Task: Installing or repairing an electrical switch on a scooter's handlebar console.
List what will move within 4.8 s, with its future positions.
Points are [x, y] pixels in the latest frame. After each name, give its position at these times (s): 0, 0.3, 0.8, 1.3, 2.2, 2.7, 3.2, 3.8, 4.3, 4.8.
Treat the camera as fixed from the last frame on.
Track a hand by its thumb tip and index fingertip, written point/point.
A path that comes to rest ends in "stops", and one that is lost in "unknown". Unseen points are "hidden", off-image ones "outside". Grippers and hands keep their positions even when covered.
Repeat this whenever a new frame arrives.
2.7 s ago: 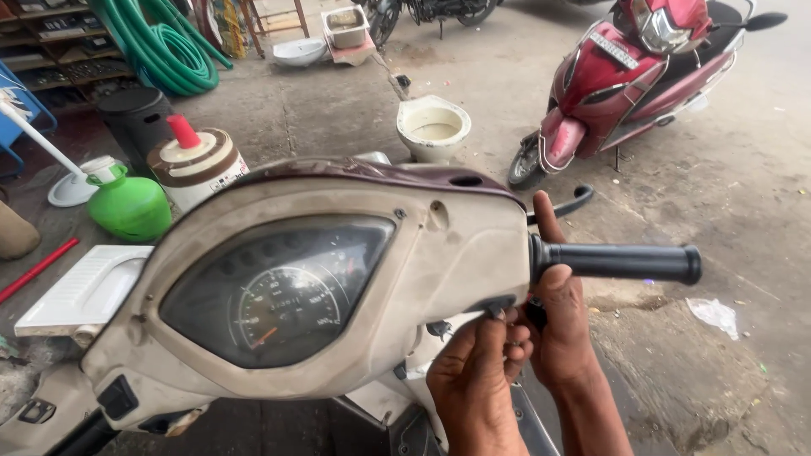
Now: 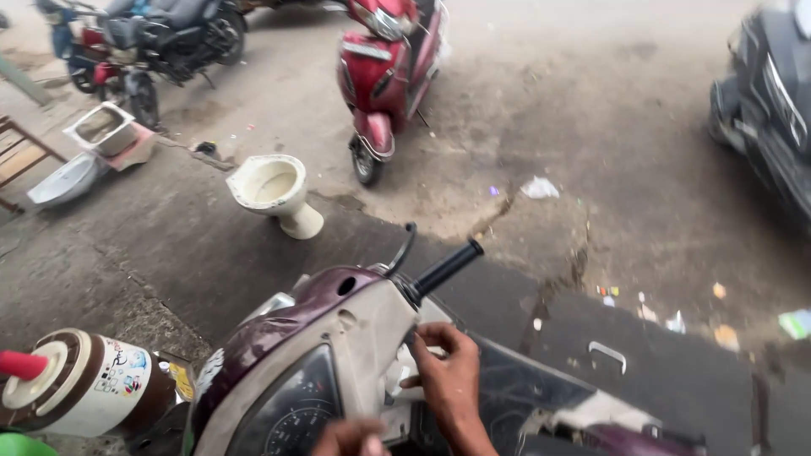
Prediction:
red and black switch: hidden hidden [430, 361] hidden hidden [463, 378] [468, 381] [475, 384] [466, 380] [466, 385]
red connector with green wires: hidden hidden [405, 305] [410, 306] [419, 307] [432, 334] [448, 383] [446, 362] [445, 372] [441, 373]
scooter handlebar with beige and purple console: [317, 374] [366, 321] [351, 290] [349, 292] [335, 294] [331, 295] [275, 371] stops
right hand: [413, 336]/[412, 336] [405, 343]/[406, 345] [410, 313]/[413, 310] [416, 312]/[426, 307] [420, 307]/[425, 308] [436, 343]/[435, 346] [459, 382]/[459, 388] [483, 388]/[488, 351] [467, 381]/[486, 333] [468, 395]/[471, 369]

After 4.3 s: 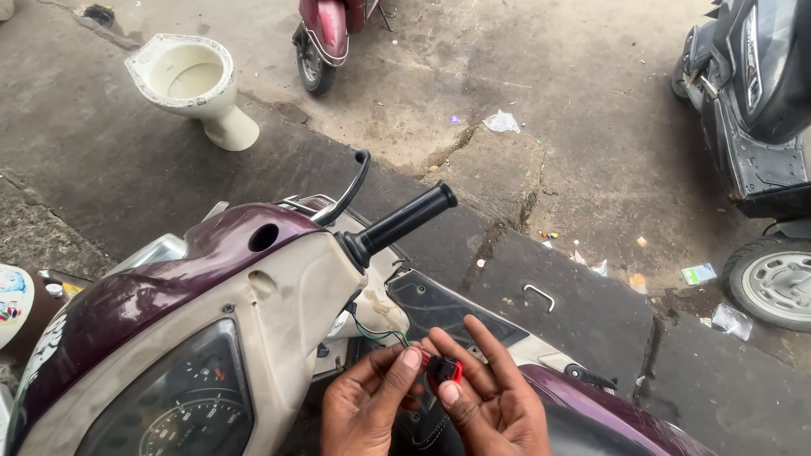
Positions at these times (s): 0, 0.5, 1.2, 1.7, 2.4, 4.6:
red and black switch: [445, 370] [438, 367] [429, 388] [423, 412] [425, 395] [420, 302]
red connector with green wires: [421, 357] [416, 357] [410, 368] [411, 371] [412, 376] hidden
scooter handlebar with beige and purple console: [215, 342] [215, 342] [215, 342] [215, 342] [215, 342] [284, 337]
left hand: [410, 353]/[418, 356] [409, 357]/[416, 360] [404, 374]/[419, 362] [392, 383]/[421, 367] [392, 379]/[419, 365] outside
right hand: [449, 376]/[470, 317] [441, 380]/[445, 348] [432, 407]/[428, 368] [433, 430]/[411, 373] [432, 401]/[431, 380] [382, 332]/[379, 319]

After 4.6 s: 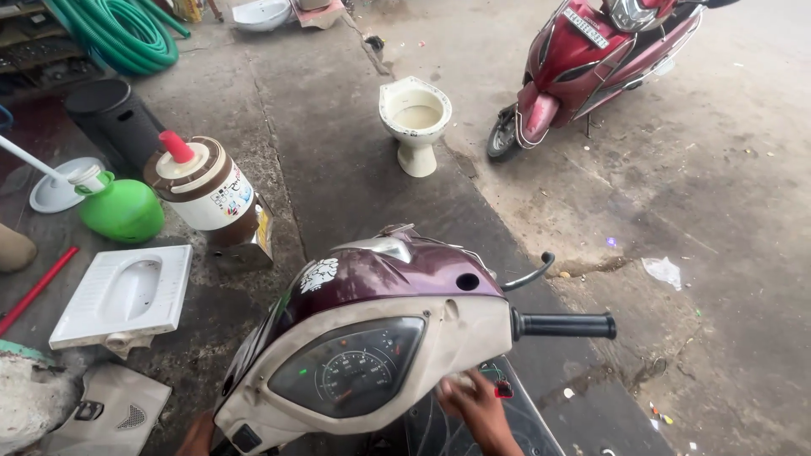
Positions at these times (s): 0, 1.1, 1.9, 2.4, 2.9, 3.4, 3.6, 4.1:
red and black switch: [502, 389] [533, 435] [498, 445] [502, 439] [495, 440] stops
red connector with green wires: hidden [526, 419] [502, 443] [501, 436] [492, 435] stops
scooter handlebar with beige and purple console: [374, 339] [377, 327] [380, 318] [386, 324] [388, 325] [389, 331] stops
left hand: [238, 455]/[227, 422] outside/[220, 417] outside/[227, 417] outside/[232, 440] outside/[229, 434] outside/[230, 440] outside/[231, 451] outside/[231, 452]
right hand: [457, 391]/[459, 379] outside/[530, 420] outside/[482, 441] outside/[489, 428] outside/[484, 425] stops

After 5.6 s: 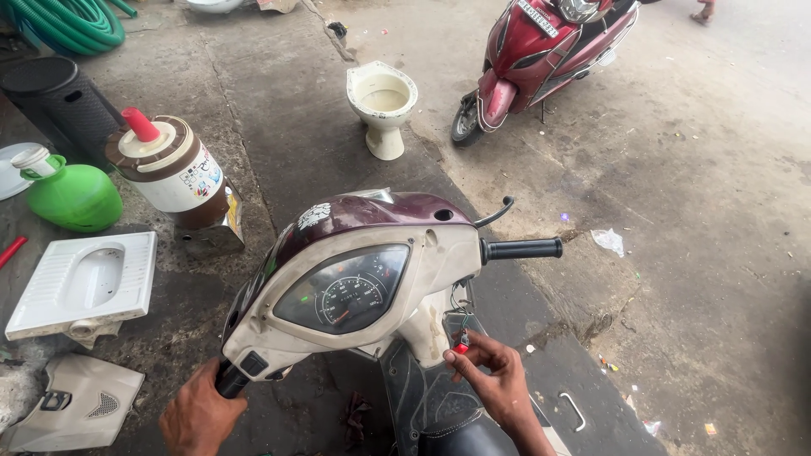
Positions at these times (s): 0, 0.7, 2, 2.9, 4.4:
red and black switch: [461, 346] [461, 348] [467, 341] hidden [417, 320]
left hand: [239, 399]/[224, 370] [239, 400]/[224, 373] [239, 397]/[199, 323] [233, 387]/[209, 343] [229, 384]/[207, 347]
right hand: [449, 356]/[463, 335] [448, 358]/[461, 337] [476, 335]/[469, 323] [461, 306]/[454, 312] [428, 298]/[422, 300]

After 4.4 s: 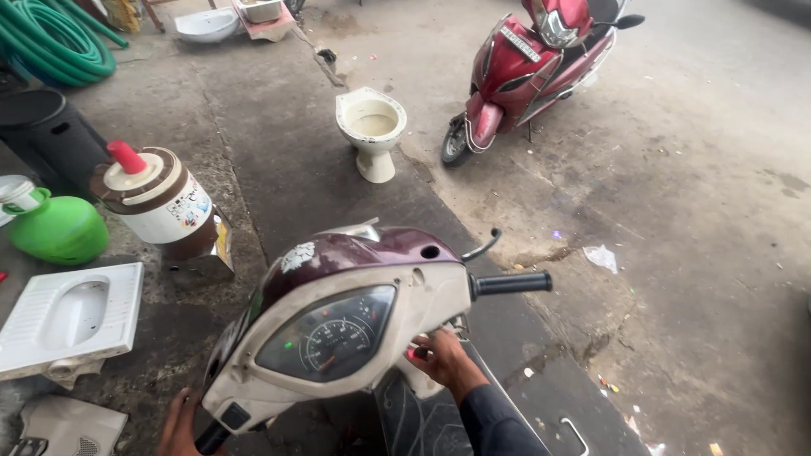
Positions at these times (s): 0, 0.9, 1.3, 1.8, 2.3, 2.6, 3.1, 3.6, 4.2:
red and black switch: [417, 353] [457, 373] [457, 373] hidden hidden hidden hidden hidden [449, 318]
scooter handlebar with beige and purple console: [352, 319] [342, 333] [344, 300] stops
left hand: [225, 428]/[202, 390] [214, 402]/[205, 379] [245, 420]/[189, 374] [428, 330]/[437, 327] [439, 306]/[437, 308] [436, 310]/[435, 306] [439, 309]/[447, 311] [439, 306]/[448, 303] [421, 316]/[434, 320]
right hand: [427, 330]/[421, 333] [460, 327]/[443, 330] [445, 327]/[438, 330] [443, 311]/[453, 309] [448, 326]/[463, 307] [446, 311]/[445, 307] [432, 335]/[445, 299] [450, 326]/[442, 316] [438, 317]/[456, 302]

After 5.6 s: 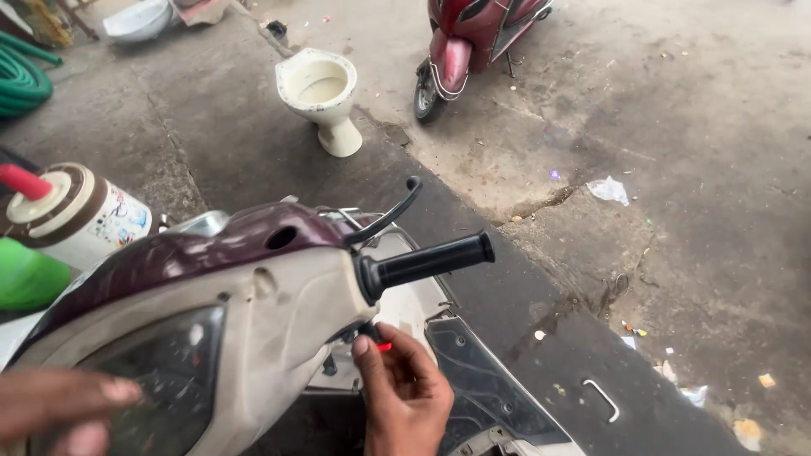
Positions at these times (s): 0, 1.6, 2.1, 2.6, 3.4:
red and black switch: [378, 341] [348, 345] [370, 328] [352, 322] [356, 332]
scooter handlebar with beige and purple console: [196, 329] [146, 317] [159, 318] [177, 320] [177, 340]
right hand: [362, 344]/[379, 328] [350, 343]/[375, 332] [363, 334]/[375, 324] [338, 332]/[353, 324] [349, 343]/[360, 320]

